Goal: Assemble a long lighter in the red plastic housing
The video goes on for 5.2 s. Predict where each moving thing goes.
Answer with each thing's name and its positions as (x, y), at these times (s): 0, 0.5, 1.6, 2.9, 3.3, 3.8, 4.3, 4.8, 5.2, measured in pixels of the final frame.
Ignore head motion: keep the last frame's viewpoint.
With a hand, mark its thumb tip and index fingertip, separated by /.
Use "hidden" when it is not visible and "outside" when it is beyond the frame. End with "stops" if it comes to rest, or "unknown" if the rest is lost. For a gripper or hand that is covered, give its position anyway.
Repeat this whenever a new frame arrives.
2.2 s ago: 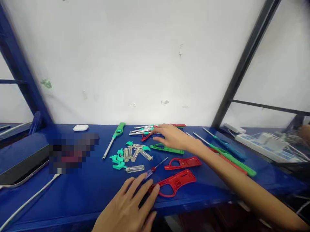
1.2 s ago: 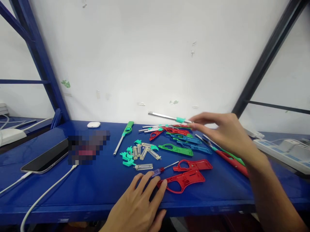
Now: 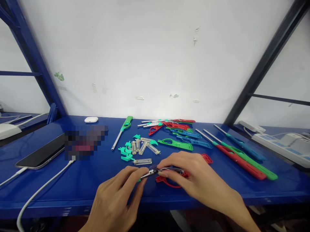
red plastic lighter housing half: (173, 177) (173, 177) (168, 182) (174, 184) (173, 181) (173, 179) (174, 184) (177, 188) (178, 187)
metal nozzle tube with teal collar and wires: (138, 179) (127, 184) (131, 185) (135, 183) (136, 181) (137, 179) (128, 187) stops
left hand: (142, 179)/(148, 171) (139, 180)/(149, 172) (144, 180)/(155, 172) (137, 186)/(159, 178) (138, 183)/(160, 174) (142, 179)/(161, 174) (147, 185)/(153, 189) (142, 185)/(162, 179) (136, 190)/(168, 181)
right hand: (161, 173)/(158, 173) (165, 178)/(154, 182) (162, 175)/(152, 179) (179, 180)/(153, 177) (173, 176)/(157, 174) (176, 175)/(157, 173) (180, 184)/(172, 175) (180, 180)/(178, 185) (181, 177)/(176, 179)

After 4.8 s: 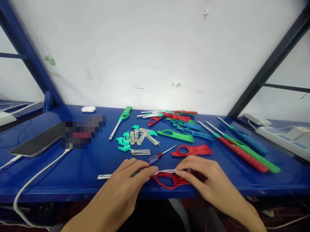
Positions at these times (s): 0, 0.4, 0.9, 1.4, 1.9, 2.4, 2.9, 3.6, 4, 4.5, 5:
metal nozzle tube with teal collar and wires: (124, 175) (123, 175) (123, 176) (120, 177) (120, 177) (120, 175) (118, 180) (114, 188) (115, 186) (116, 185) (117, 185)
left hand: (139, 175)/(160, 170) (132, 180)/(165, 172) (137, 179)/(164, 173) (137, 178)/(159, 172) (135, 180)/(158, 176) (135, 179)/(154, 180) (154, 180)/(156, 186) (156, 173)/(155, 181) (158, 171)/(156, 181) (154, 172)/(163, 175) (156, 174)/(164, 176)

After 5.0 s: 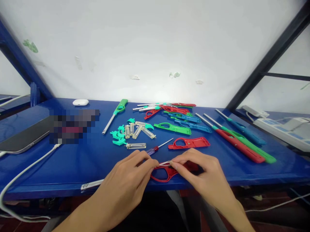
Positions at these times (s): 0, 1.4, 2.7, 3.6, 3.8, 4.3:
left hand: (151, 167)/(159, 170) (146, 175)/(163, 168) (159, 180)/(160, 169) stops

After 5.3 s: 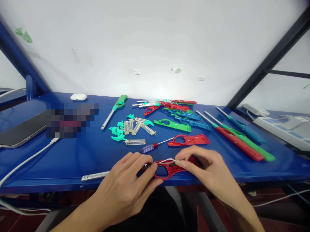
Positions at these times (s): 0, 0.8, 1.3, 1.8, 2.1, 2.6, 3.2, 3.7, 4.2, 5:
metal nozzle tube with teal collar and wires: (110, 173) (113, 168) (115, 165) (116, 163) (114, 164) (115, 162) (113, 163) (112, 170) (113, 168) (114, 166)
teal plastic trigger: hidden hidden (119, 137) (138, 151) (153, 161) (155, 169) (164, 166) (167, 167) stops
left hand: (157, 175)/(159, 168) (155, 176)/(159, 167) (118, 137)/(119, 136) unknown
right hand: (174, 161)/(175, 160) (173, 171)/(176, 170) stops

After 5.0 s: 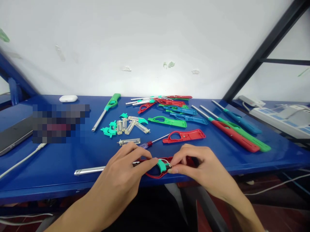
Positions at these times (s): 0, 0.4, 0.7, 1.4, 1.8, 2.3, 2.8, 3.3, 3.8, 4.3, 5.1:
left hand: (137, 160)/(159, 162) (139, 159)/(158, 161) (143, 159)/(158, 161) (142, 158)/(158, 160) (143, 158)/(158, 160) (143, 160)/(159, 160) (144, 160)/(158, 158) (143, 160)/(157, 160) stops
right hand: (166, 168)/(171, 169) (165, 170)/(169, 169) (163, 169)/(167, 165) (163, 168)/(169, 168) (163, 168)/(169, 167) (163, 168)/(168, 165) (169, 157)/(167, 163) (167, 157)/(166, 165) (167, 153)/(169, 162) (167, 158)/(167, 162) (166, 155)/(168, 163)

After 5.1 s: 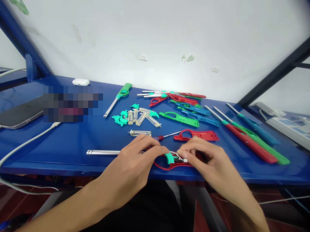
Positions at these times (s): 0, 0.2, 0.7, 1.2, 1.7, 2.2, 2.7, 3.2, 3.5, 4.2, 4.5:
red plastic lighter housing half: (177, 161) (177, 161) (178, 161) (178, 161) (178, 161) (178, 163) (179, 163) (179, 163) (181, 163) (185, 164) (185, 164)
metal nozzle tube with teal collar and wires: (117, 153) (117, 152) (118, 152) (118, 152) (119, 151) (118, 153) (119, 153) (119, 152) (118, 152) (124, 149) (124, 150)
teal plastic trigger: (170, 158) (171, 158) (171, 158) (171, 158) (171, 159) (171, 160) (171, 161) (167, 158) (175, 163) (178, 163) (178, 163)
left hand: (153, 151)/(169, 152) (151, 152)/(169, 152) (154, 154)/(169, 153) (155, 153)/(169, 152) (154, 152)/(170, 154) (158, 162)/(170, 160) (163, 166)/(169, 163) (162, 157)/(173, 158) (174, 161)/(170, 160) (174, 158)/(170, 161) (174, 157)/(172, 160)
right hand: (178, 151)/(179, 159) (179, 150)/(180, 159) (179, 151)/(179, 158) (180, 151)/(180, 158) (180, 151)/(180, 158) (179, 151)/(178, 157) (179, 160)/(182, 163) (178, 160)/(182, 164) (177, 159)/(182, 163) (181, 168)/(181, 162) (181, 168)/(182, 161)

